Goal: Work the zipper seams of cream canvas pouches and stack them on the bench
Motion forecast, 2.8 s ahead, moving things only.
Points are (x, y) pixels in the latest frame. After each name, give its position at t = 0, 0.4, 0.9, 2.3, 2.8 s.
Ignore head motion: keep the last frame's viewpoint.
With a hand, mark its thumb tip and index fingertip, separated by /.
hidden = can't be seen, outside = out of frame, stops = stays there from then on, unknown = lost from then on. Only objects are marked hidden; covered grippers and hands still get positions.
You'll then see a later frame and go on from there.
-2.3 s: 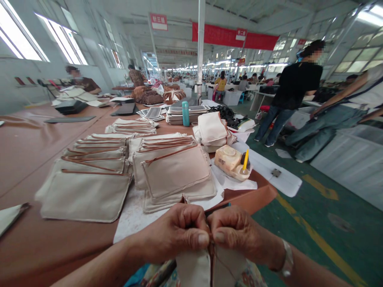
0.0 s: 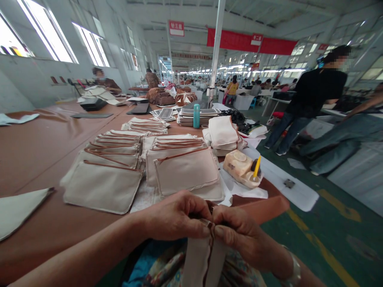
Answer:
cream canvas pouch with brown zipper: (205, 257) (214, 255) (215, 257) (225, 276) (222, 274)
left hand: (212, 239)/(206, 238) (212, 229)/(207, 233) (218, 226)/(209, 228) (228, 247)/(212, 256) (229, 248)/(215, 246)
right hand: (218, 232)/(220, 239) (217, 218)/(220, 229) (215, 219)/(220, 230) (235, 225)/(238, 250) (227, 232)/(231, 246)

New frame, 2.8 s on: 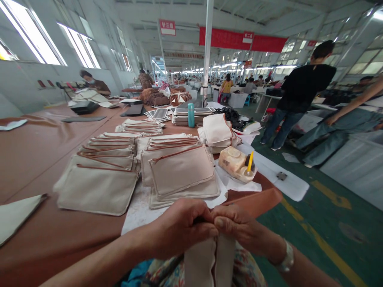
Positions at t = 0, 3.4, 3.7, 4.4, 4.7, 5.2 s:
cream canvas pouch with brown zipper: (209, 260) (220, 128) stops
cream canvas pouch with brown zipper: (182, 167) (136, 265) (163, 264) (195, 245) (194, 244) (200, 240)
left hand: (218, 237)/(206, 237) (156, 237)/(160, 228) unknown
right hand: (216, 223)/(221, 236) (179, 207)/(168, 210) (189, 230)/(189, 234) (200, 214)/(201, 224) (205, 211)/(208, 224) (205, 209)/(209, 219)

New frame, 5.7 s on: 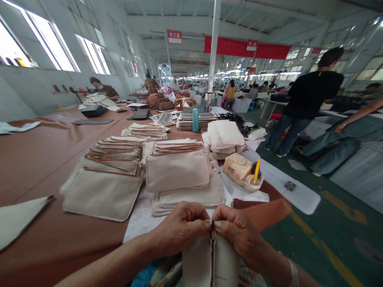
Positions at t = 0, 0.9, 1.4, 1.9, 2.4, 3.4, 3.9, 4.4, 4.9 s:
cream canvas pouch with brown zipper: (209, 259) (212, 263) (216, 277) (219, 277) (215, 265) (217, 272) (223, 280) (224, 280) (224, 275)
left hand: (209, 228)/(209, 235) (214, 236)/(209, 240) (220, 245)/(212, 248) (226, 248)/(215, 253) (221, 238)/(212, 243) (227, 247)/(218, 257) (216, 254)/(216, 266) (205, 251)/(211, 259) (215, 271)/(205, 252)
right hand: (213, 222)/(216, 232) (215, 228)/(215, 231) (227, 251)/(219, 257) (228, 239)/(227, 257) (236, 232)/(229, 232) (234, 251)/(227, 259) (234, 231)/(230, 247) (231, 249)/(237, 262) (226, 248)/(230, 257)

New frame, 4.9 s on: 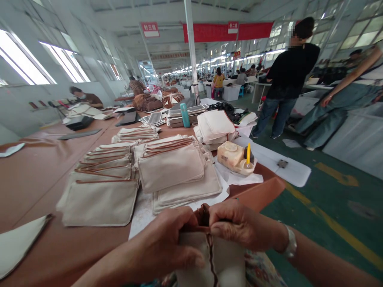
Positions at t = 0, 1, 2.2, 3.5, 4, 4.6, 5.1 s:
cream canvas pouch with brown zipper: (211, 257) (189, 268) (189, 253) (203, 248) (196, 244) (196, 245) (204, 250)
left hand: (202, 255)/(194, 240) (211, 248)/(201, 245) (191, 239)/(196, 227) (201, 224)/(203, 231) (203, 220)/(205, 225) (203, 224)/(205, 230) (200, 227)/(200, 232)
right hand: (211, 233)/(217, 240) (220, 245)/(217, 234) (206, 239)/(208, 223) (211, 217)/(210, 225) (218, 227)/(211, 213) (250, 208)/(240, 198) (204, 224)/(212, 227)

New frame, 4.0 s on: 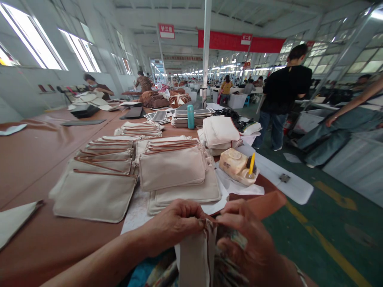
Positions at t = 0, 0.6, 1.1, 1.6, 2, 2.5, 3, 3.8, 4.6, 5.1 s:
cream canvas pouch with brown zipper: (197, 255) (197, 255) (205, 263) (205, 261) (205, 276) (209, 274) (210, 275) (206, 267) (207, 223) (185, 169)
left hand: (206, 229)/(208, 234) (208, 233)/(209, 240) (203, 237)/(203, 243) (206, 232)/(202, 240) (210, 246)/(207, 250) (219, 246)/(210, 256) (207, 250)/(206, 258) (201, 218)/(199, 249) (203, 245)/(188, 252) unknown
right hand: (222, 239)/(216, 223) (254, 222)/(243, 209) (208, 234)/(215, 238) (208, 227)/(210, 233) (217, 244)/(212, 253) (224, 255)/(218, 254) (218, 243)/(228, 259) (215, 241)/(223, 255) (216, 248)/(207, 200) (190, 138)/(188, 141)

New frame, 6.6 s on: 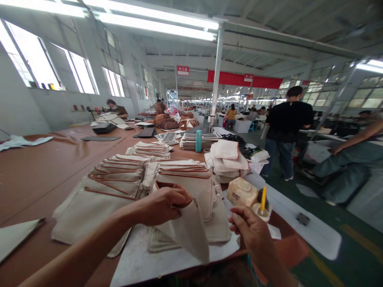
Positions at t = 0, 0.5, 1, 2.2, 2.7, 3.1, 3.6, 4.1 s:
cream canvas pouch with brown zipper: (184, 225) outside outside outside outside outside outside outside
left hand: (177, 216)/(181, 219) outside outside outside (212, 279)/outside (214, 279)/(209, 286) outside (208, 285)/outside
right hand: (231, 215)/(230, 213) outside outside (229, 283)/outside (229, 279)/outside (227, 279)/outside (224, 278)/outside (219, 286)/(227, 285)

